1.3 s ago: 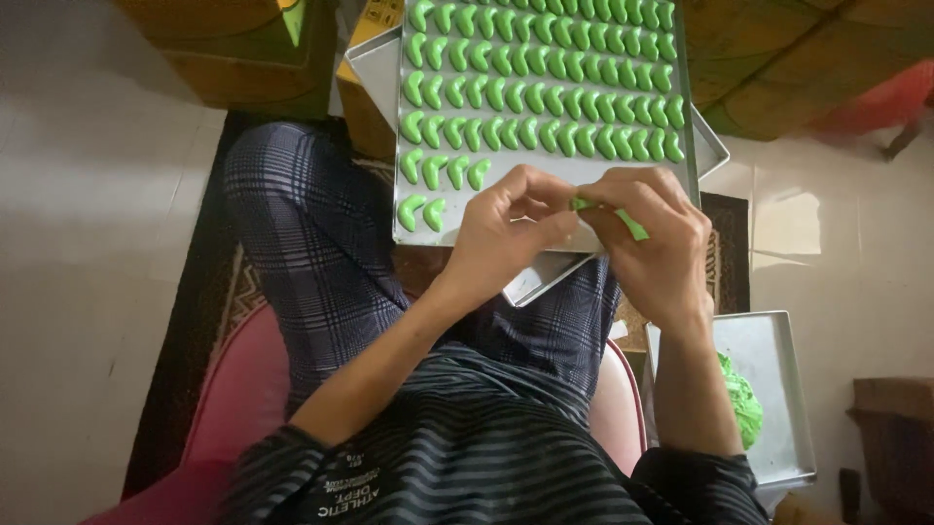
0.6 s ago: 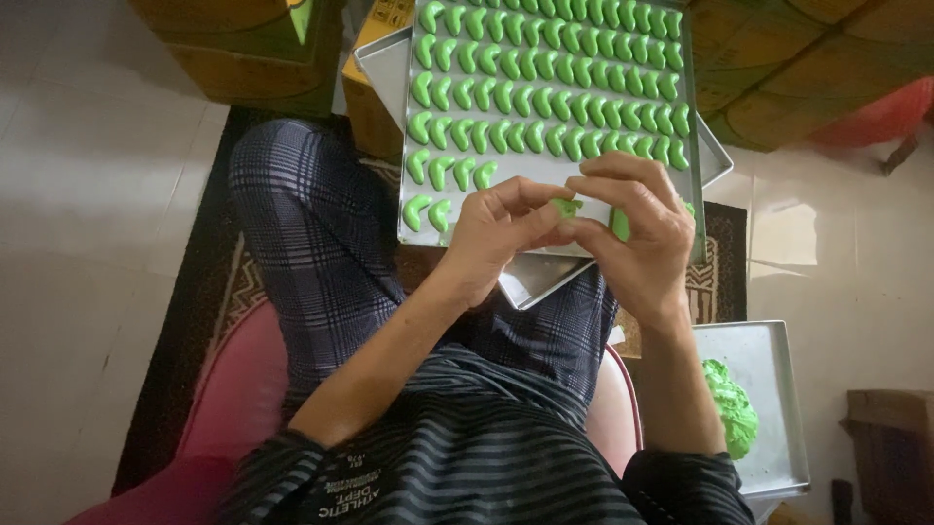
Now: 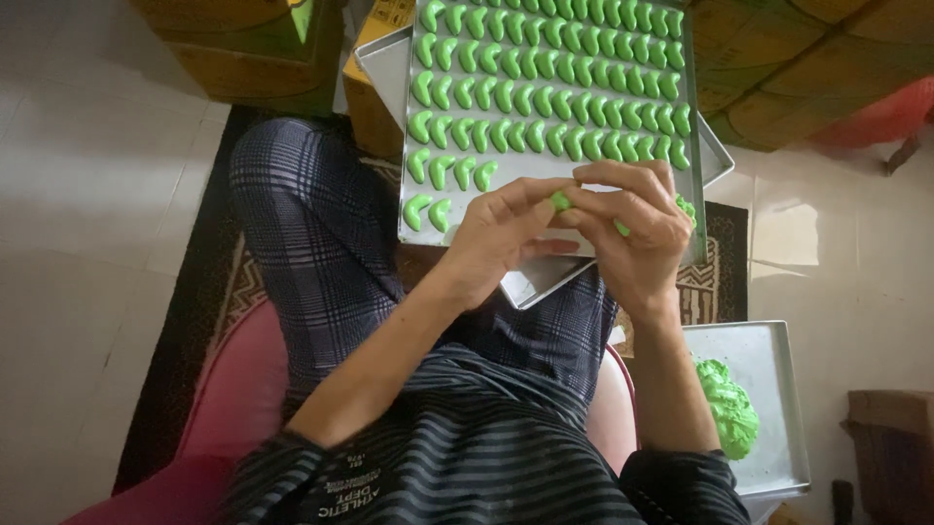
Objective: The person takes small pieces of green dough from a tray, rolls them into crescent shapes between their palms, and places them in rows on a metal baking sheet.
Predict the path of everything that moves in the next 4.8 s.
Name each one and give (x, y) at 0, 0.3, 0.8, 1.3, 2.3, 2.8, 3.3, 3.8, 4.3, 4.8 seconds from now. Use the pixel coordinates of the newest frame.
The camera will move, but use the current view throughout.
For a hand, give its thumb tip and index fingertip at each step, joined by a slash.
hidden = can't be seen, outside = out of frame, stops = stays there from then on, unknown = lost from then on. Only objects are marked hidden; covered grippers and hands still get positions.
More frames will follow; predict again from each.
small piece of green dough: (560, 201) (557, 204) (558, 210) (556, 218) (508, 231) (480, 238) (476, 241) (471, 244) (476, 226) (481, 208)
left hand: (553, 204)/(570, 186) (549, 202)/(565, 185) (549, 207)/(564, 186) (552, 215)/(560, 204) (437, 130)/(510, 105) (454, 135)/(542, 126) (414, 127)/(502, 95) (435, 138)/(530, 120) (417, 126)/(502, 99) (447, 108)/(530, 87)
right hand: (556, 212)/(566, 193) (549, 217)/(559, 191) (615, 199)/(609, 204) (647, 199)/(652, 202) (461, 311)/(460, 227) (493, 304)/(462, 202) (494, 327)/(462, 246) (486, 318)/(470, 217) (487, 319)/(457, 229) (490, 204)/(487, 189)

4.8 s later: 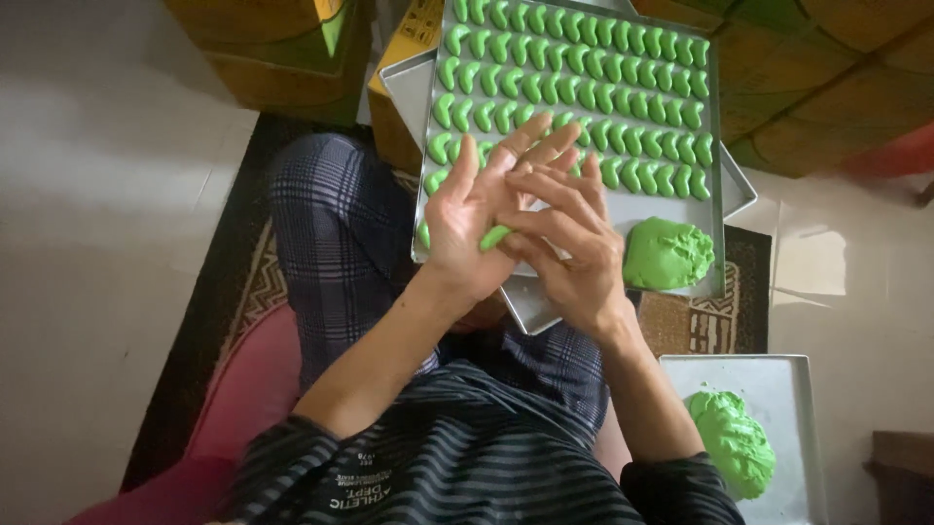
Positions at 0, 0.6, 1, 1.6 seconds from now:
small piece of green dough: (495, 236) (523, 190) (472, 230) (471, 227)
left hand: (466, 137)/(550, 119) (515, 172)/(527, 168) (465, 76)/(485, 72) (570, 3)/(588, 13)
right hand: (504, 233)/(501, 218) (529, 182)/(532, 164) (482, 224)/(479, 215) (480, 226)/(462, 209)

